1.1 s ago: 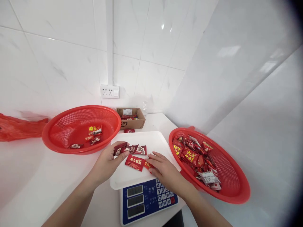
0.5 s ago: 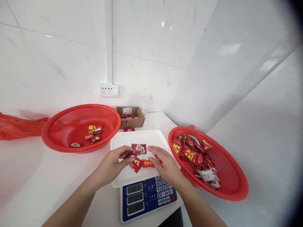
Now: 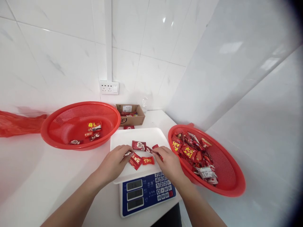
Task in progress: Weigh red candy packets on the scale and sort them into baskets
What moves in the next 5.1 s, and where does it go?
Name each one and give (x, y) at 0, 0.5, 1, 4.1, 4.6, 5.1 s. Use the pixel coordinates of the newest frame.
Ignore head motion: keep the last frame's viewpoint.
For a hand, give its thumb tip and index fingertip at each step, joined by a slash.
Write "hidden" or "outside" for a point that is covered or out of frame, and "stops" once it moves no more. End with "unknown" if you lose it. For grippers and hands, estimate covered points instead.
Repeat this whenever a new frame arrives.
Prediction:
dark red candy packet with white emblem: (128, 153) (131, 162) (129, 161) (132, 153) stops
red candy packet with gold lettering: (136, 161) (137, 164) (136, 154) (140, 156) stops
small orange-red candy packet: (148, 161) (148, 164) (148, 167) (146, 166) stops
red candy packet with white emblem: (150, 150) (151, 156) (152, 155) (153, 163) stops
left hand: (131, 153)/(133, 155) (130, 160)/(139, 159) (127, 159)/(134, 152) (136, 155)/(137, 154) stops
right hand: (155, 153)/(151, 153) (156, 161)/(151, 160) (150, 169)/(146, 166) (177, 136)/(178, 137) unknown

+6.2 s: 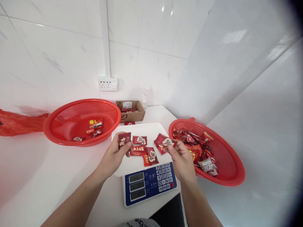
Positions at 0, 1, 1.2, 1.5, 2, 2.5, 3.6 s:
dark red candy packet with white emblem: (124, 140) (194, 161) (194, 157) (197, 154) (194, 154) (192, 153) (189, 153)
red candy packet with gold lettering: (138, 150) hidden hidden hidden hidden hidden (134, 144)
red candy packet with gold picture: (159, 141) (159, 141) (159, 141) (159, 141) (159, 141) (159, 141) (161, 149)
red candy packet with white emblem: (152, 156) (153, 156) (152, 152) (154, 151) (152, 150) (143, 150) (143, 150)
left hand: (131, 142)/(130, 140) (151, 165)/(156, 157) (153, 163)/(155, 153) (162, 160)/(160, 144) (162, 159)/(160, 149) (154, 143)/(151, 135) (165, 152)/(159, 139)
right hand: (167, 145)/(167, 145) (197, 162)/(194, 158) (200, 158)/(197, 154) (201, 155)/(198, 151) (198, 155)/(194, 153) (197, 154)/(192, 151) (195, 155)/(189, 150)

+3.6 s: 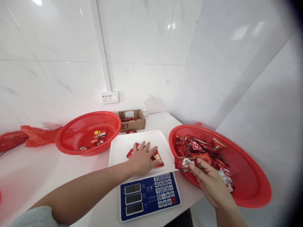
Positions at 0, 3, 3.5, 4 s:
dark red candy packet with white emblem: (186, 163) (180, 161) (180, 160) (181, 158)
red candy packet with gold picture: (157, 158) (147, 167) stops
red perforated plastic basket: (89, 133) hidden outside outside
red perforated plastic basket: hidden outside outside (61, 142)
right hand: (190, 164)/(186, 160) (183, 164)/(179, 157) (182, 162)/(180, 158) (183, 161)/(181, 158)

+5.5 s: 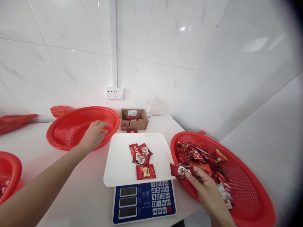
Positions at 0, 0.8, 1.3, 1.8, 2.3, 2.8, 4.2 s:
dark red candy packet with white emblem: (182, 170) (182, 170) (182, 171) (181, 170) (181, 171) (180, 171) (157, 168)
red candy packet with white emblem: (145, 151) (145, 151) (145, 151) (146, 149) (113, 126) (98, 131) (98, 131)
red candy packet with gold lettering: (135, 150) (136, 152) (100, 126) (99, 131) hidden hidden hidden
small orange-red candy packet: (104, 130) (80, 145) stops
red candy packet with gold picture: (146, 172) (146, 172) (146, 172) (146, 172) (146, 172) (149, 172) (71, 139)
red candy packet with white emblem: (141, 159) (139, 159) (102, 125) (95, 135) stops
left hand: (108, 131)/(109, 129) (139, 159)/(136, 157) (104, 126)/(104, 124) (146, 155)/(149, 147) (115, 129)/(118, 125) (148, 178)/(154, 169) (149, 172)/(153, 163)
right hand: (185, 173)/(181, 168) (185, 173)/(181, 170) (185, 173)/(180, 167) (185, 172)/(181, 170) (185, 173)/(180, 170) (184, 173)/(181, 171) (161, 168)/(159, 168)

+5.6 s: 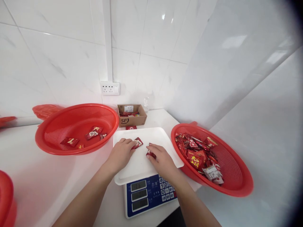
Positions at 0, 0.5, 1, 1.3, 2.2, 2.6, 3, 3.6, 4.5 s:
dark red candy packet with white emblem: (137, 143) (138, 144) (139, 145) (140, 144) (145, 143) stops
dark red candy packet with pale label: (151, 154) (149, 144) (147, 144) (148, 146) stops
left hand: (135, 148)/(137, 147) (136, 149)/(138, 149) (138, 151)/(140, 148) (139, 152)/(141, 146) (148, 165)/(151, 150) (150, 168)/(153, 153) (149, 168)/(152, 154) (148, 165)/(152, 151) (146, 162)/(150, 149)
right hand: (150, 154)/(146, 146) (155, 156)/(145, 152) (153, 154)/(143, 150) (154, 153)/(145, 149) (190, 163)/(185, 160) (189, 163)/(184, 162) (186, 164)/(177, 152) (185, 159)/(184, 144) (199, 138)/(200, 137)

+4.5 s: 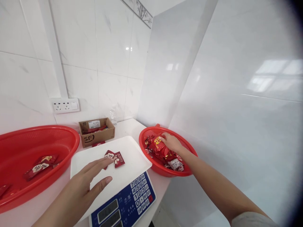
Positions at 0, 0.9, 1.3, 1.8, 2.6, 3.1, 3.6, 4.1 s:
large bright red candy packet: (160, 143) (125, 165) (128, 168) (129, 165) (129, 164) (129, 163) (123, 156) hidden
left hand: (108, 176)/(113, 160) (107, 178)/(111, 162) (110, 183)/(114, 163) (109, 182)/(112, 164) (107, 178)/(110, 166) stops
right hand: (160, 137)/(162, 136) (127, 158)/(124, 148) (124, 180)/(120, 176) (123, 173)/(119, 166) (120, 162)/(111, 160) (131, 169)/(122, 159) (121, 158)/(115, 153) (114, 163)/(114, 154)

